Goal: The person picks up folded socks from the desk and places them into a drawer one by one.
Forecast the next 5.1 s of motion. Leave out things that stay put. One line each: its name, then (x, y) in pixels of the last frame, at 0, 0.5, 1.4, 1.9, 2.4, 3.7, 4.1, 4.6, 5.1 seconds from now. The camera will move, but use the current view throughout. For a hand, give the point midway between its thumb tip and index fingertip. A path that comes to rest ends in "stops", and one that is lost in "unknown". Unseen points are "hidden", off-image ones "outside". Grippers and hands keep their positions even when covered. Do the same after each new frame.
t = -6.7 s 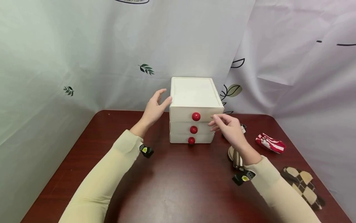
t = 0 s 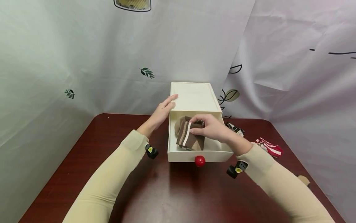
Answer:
brown socks with white stripe: (189, 134) (184, 139) stops
black and white argyle socks: (235, 130) (235, 130) (235, 130) (235, 130) (235, 130) (230, 133) (233, 135) (242, 127) (247, 112)
right hand: (187, 129) (180, 138) (229, 108) (244, 112) (238, 123) (228, 134) (234, 134) (248, 122) (257, 106)

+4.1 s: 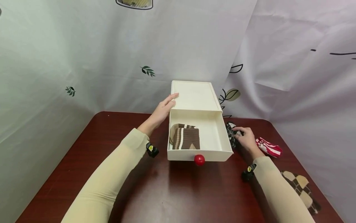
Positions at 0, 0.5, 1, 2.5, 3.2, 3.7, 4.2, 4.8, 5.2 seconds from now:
black and white argyle socks: (233, 134) (242, 126) (248, 111) (205, 133) (209, 133) (209, 133) (209, 133) (209, 133) hidden
white drawer with red knob: (199, 137) (199, 137) (199, 137) (199, 137) (199, 137) (199, 138) (198, 138) (196, 126) (195, 119)
right hand: (234, 133) (248, 121) (258, 105) (207, 131) (213, 147) (201, 163) (194, 161) (192, 134) (191, 123)

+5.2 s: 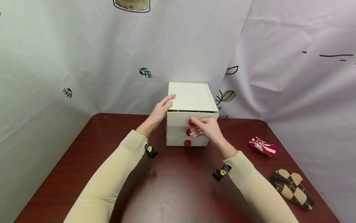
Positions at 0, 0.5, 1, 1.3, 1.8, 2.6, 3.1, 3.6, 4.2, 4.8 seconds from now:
white drawer with red knob: (188, 131) (188, 131) (188, 131) (190, 131) (190, 134) (193, 146) (194, 149) stops
right hand: (188, 123) (188, 120) (192, 132) (186, 133) (187, 138) (189, 166) (190, 174) (196, 178) (233, 159) (276, 161)

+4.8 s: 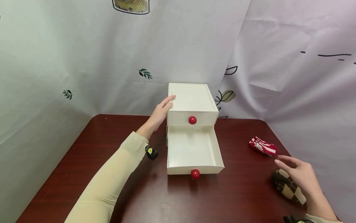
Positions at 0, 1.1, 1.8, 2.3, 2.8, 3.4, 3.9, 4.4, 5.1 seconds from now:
brown and tan argyle socks: (288, 186) (276, 179) (250, 141) (209, 139) (193, 150) stops
right hand: (277, 161) (277, 165) (252, 126) (209, 126) (191, 139) (192, 142) (192, 157) (195, 193) (190, 182)

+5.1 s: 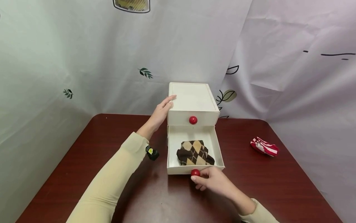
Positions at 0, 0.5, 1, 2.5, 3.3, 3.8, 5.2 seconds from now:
white drawer with red knob: (194, 151) (194, 146) (192, 138) (191, 131) stops
white drawer with red knob: hidden hidden hidden (189, 142) (190, 152) (191, 157) (190, 157)
right hand: (190, 183) (191, 168) (188, 147) (183, 146) (185, 169) (186, 181) (255, 141)

